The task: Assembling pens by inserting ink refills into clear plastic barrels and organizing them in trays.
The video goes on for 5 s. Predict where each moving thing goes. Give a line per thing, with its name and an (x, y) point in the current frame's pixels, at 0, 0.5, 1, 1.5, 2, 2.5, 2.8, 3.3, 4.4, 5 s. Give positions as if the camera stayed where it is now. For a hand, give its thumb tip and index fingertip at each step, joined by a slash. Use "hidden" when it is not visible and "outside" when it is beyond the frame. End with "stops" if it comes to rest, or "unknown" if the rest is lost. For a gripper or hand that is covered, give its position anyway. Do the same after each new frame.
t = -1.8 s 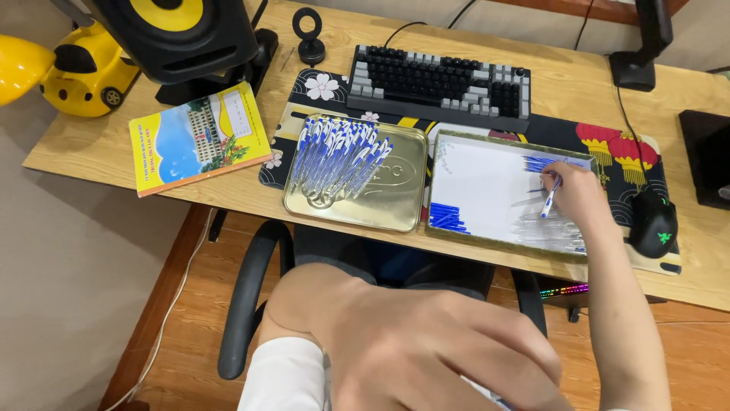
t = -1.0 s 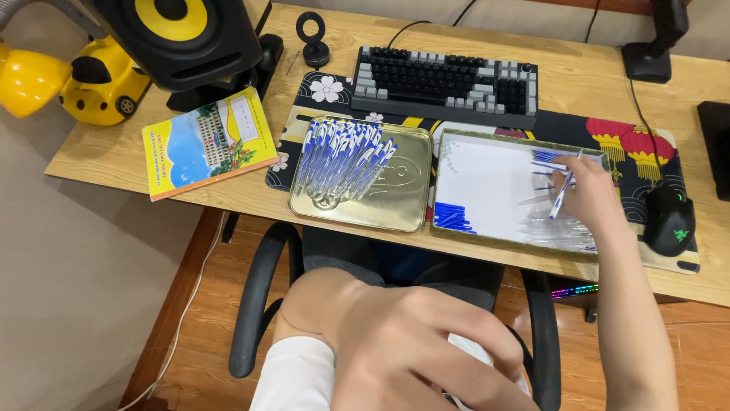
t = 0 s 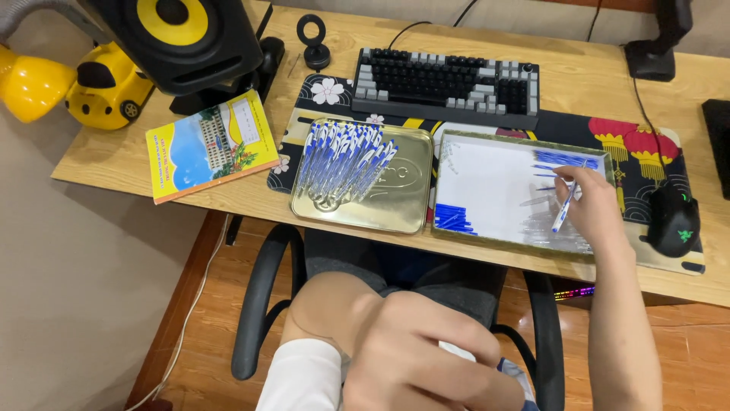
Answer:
blue and white ballpoint pen: (565, 205) (594, 269) (567, 275) (520, 289) (503, 285) (511, 288) (506, 282) (496, 247) (485, 254) (518, 242)
clear-barrel ballpoint pen: hidden hidden (397, 166) (443, 218) (451, 226) (454, 229) (476, 238) hidden (445, 207) (500, 185)
left hand: (482, 400)/(454, 390) (377, 181)/(373, 167) (390, 181)/(389, 170) (435, 220)/(444, 203) (457, 235)/(449, 201) (458, 238)/(455, 211) (466, 246)/(480, 228) (430, 238)/(437, 241) (411, 228)/(419, 213) (446, 246)/(452, 235)
right hand: (560, 185)/(555, 173) (573, 229)/(561, 227) (544, 237)/(539, 231) (502, 252)/(485, 233) (469, 240)/(467, 233) (480, 240)/(469, 231) (479, 238)/(483, 233) (471, 215)/(473, 212) (445, 220)/(435, 216) (485, 196)/(479, 193)

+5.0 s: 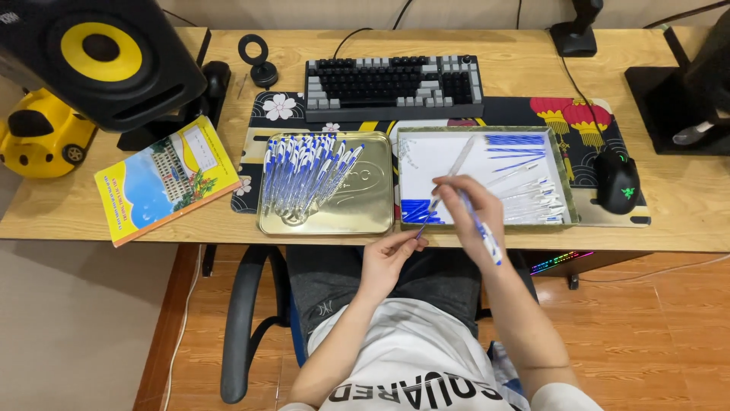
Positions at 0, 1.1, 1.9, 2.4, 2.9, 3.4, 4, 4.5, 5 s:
blue and white ballpoint pen: (478, 225) (492, 224) (436, 211) (515, 156) (528, 183) (512, 197) (514, 233) (480, 261) (444, 269)
clear-barrel ballpoint pen: hidden hidden hidden hidden hidden (346, 163) (354, 166) (432, 239) (392, 219)
blue ink refill: (420, 232) (426, 222) (397, 209) hidden hidden hidden hidden hidden hidden
left hand: (415, 240)/(419, 229) (414, 239)/(419, 231) (395, 228)/(398, 217) (365, 215)/(375, 210) (341, 199)/(347, 191) (326, 189)/(332, 178) (347, 178)/(348, 174) (426, 244)/(439, 228) (387, 219)/(383, 211)
right hand: (440, 186)/(434, 184) (455, 201)/(444, 197) (395, 192)/(393, 198) (522, 138)/(520, 141) (514, 165)/(513, 161) (492, 179)/(485, 177) (477, 201)/(458, 198) (438, 234)/(433, 227) (424, 239)/(420, 220)

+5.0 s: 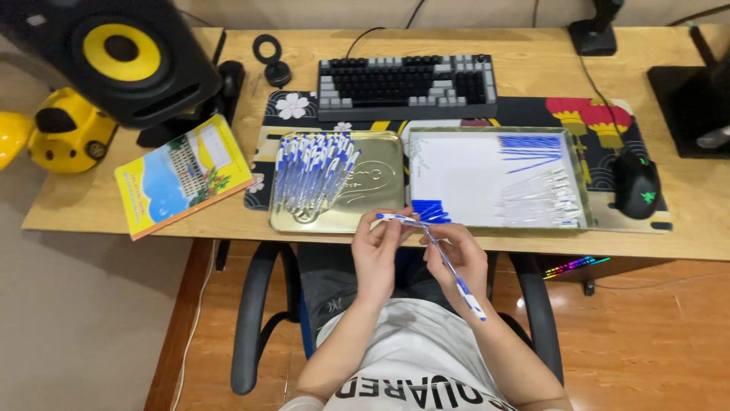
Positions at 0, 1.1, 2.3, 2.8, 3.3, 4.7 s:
blue and white ballpoint pen: (454, 273) (459, 264) (452, 264) (531, 236) (561, 214) (518, 162)
clear-barrel ballpoint pen: (403, 220) (426, 236) (427, 234) (509, 192) hidden hidden
blue ink refill: hidden hidden hidden (453, 234) (441, 230) (500, 143)
left hand: (398, 220)/(394, 212) (422, 238)/(423, 233) (403, 226)/(409, 227) (434, 248)/(441, 249) (427, 246)/(434, 246) (372, 214)/(381, 209)
right hand: (435, 241)/(431, 223) (435, 231)/(430, 228) (422, 236)/(419, 226) (493, 196)/(494, 195) (548, 201)/(547, 199) (506, 151)/(503, 147)

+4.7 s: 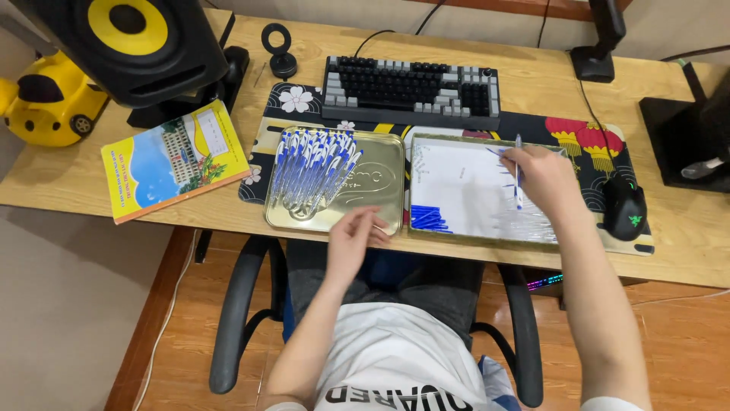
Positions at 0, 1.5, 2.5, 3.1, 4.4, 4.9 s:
blue and white ballpoint pen: (518, 174) (451, 154) (465, 267) (618, 207) (611, 199) (614, 202)
clear-barrel ballpoint pen: hidden hidden (418, 262) (401, 255) (402, 271) (410, 257)
black computer mouse: (624, 208) (624, 208) (624, 208) (617, 192) (605, 183) (608, 188)
left hand: (371, 214)/(380, 209) (346, 188)/(342, 186) (427, 259)/(434, 244) (402, 240)/(404, 232) (407, 249)/(404, 240) (401, 242)/(409, 229)
right hand: (506, 162)/(504, 159) (447, 154)/(452, 150) (434, 247)/(434, 242) (601, 200)/(630, 186) (600, 196)/(617, 176) (599, 201)/(622, 181)

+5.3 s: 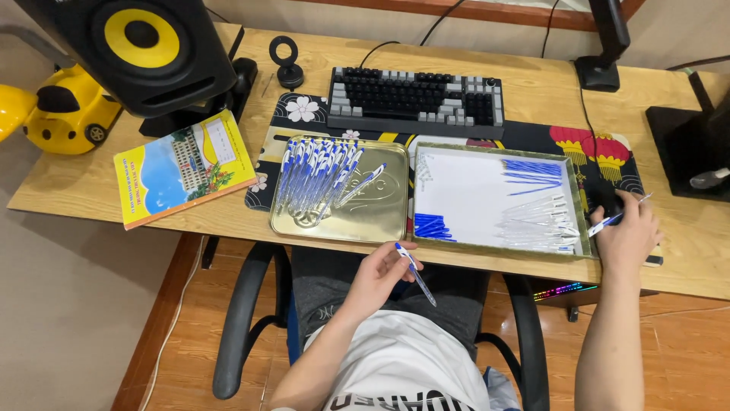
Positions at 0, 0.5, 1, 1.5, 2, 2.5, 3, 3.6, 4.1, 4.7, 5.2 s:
blue and white ballpoint pen: (616, 217) (625, 219) (500, 291) (496, 288) (544, 306) (445, 247) (450, 254) (624, 226) (609, 221) (617, 226) (611, 239)
clear-barrel ballpoint pen: (416, 274) (416, 276) (464, 231) (447, 230) (451, 246) (359, 240) (399, 228) (349, 218) (347, 220) (340, 218) (340, 219)
blue pen clicker piece: hidden hidden hidden hidden (519, 271) (425, 233) hidden hidden hidden hidden hidden
black computer mouse: (606, 205) (609, 207) (618, 220) (618, 220) (618, 220) (618, 220) (618, 220) (606, 207) (600, 205) (615, 212) (608, 216)
left hand: (407, 260)/(416, 249) (407, 259)/(413, 251) (449, 232)/(453, 218) (443, 234)/(447, 220) (443, 247)/(453, 235) (347, 222)/(345, 206) (357, 221)/(358, 216) (319, 220)/(326, 219) (320, 220)/(329, 219) (315, 221)/(323, 220) (315, 221)/(323, 221)
right hand: (600, 211)/(618, 194) (608, 209)/(639, 192) (464, 260)/(473, 243) (461, 248)/(458, 242) (515, 262)/(504, 259) (422, 233)/(423, 231) (417, 234)/(412, 221) (609, 204)/(637, 193) (598, 211)/(613, 193) (608, 218)/(626, 204) (599, 225)/(615, 208)

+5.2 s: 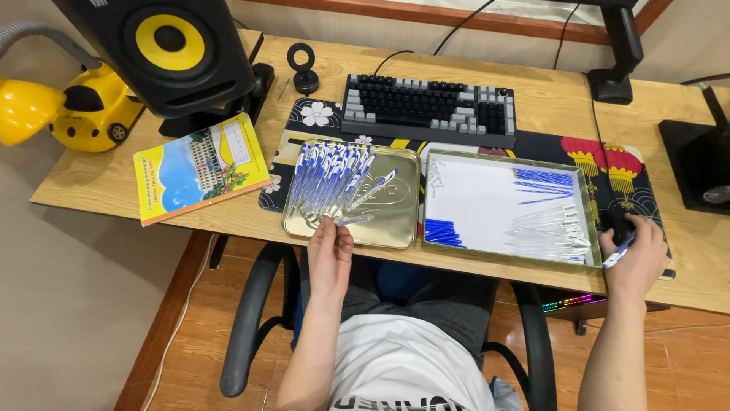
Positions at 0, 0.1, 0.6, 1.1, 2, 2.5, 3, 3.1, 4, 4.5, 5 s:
blue and white ballpoint pen: (622, 249) (622, 248) (628, 247) (481, 282) (587, 233) (519, 219) (458, 166) (453, 170) (594, 191) (579, 236) (572, 239)
clear-barrel ballpoint pen: (352, 219) (353, 220) (361, 224) (460, 248) (584, 189) hidden hidden hidden hidden hidden hidden
blue ink refill: hidden hidden hidden hidden (460, 249) (452, 241) (439, 231) (438, 228) (524, 203) hidden hidden
left hand: (329, 221)/(336, 221) (329, 221)/(337, 223) (335, 223)/(343, 223) (436, 252)/(439, 255) (454, 275)/(459, 266) (447, 267)/(451, 258) (439, 259)/(444, 251) (439, 259)/(443, 250) (473, 211)/(476, 209) (516, 181)/(513, 155) (371, 184)/(367, 173)
right hand: (610, 234)/(627, 217) (610, 234)/(627, 218) (623, 230)/(640, 215) (450, 251)/(452, 249) (543, 194)/(543, 197) (465, 199)/(471, 208) (445, 171)/(447, 168) (445, 171)/(447, 167) (578, 169)/(580, 165) (577, 222)/(558, 215) (590, 227)/(559, 219)

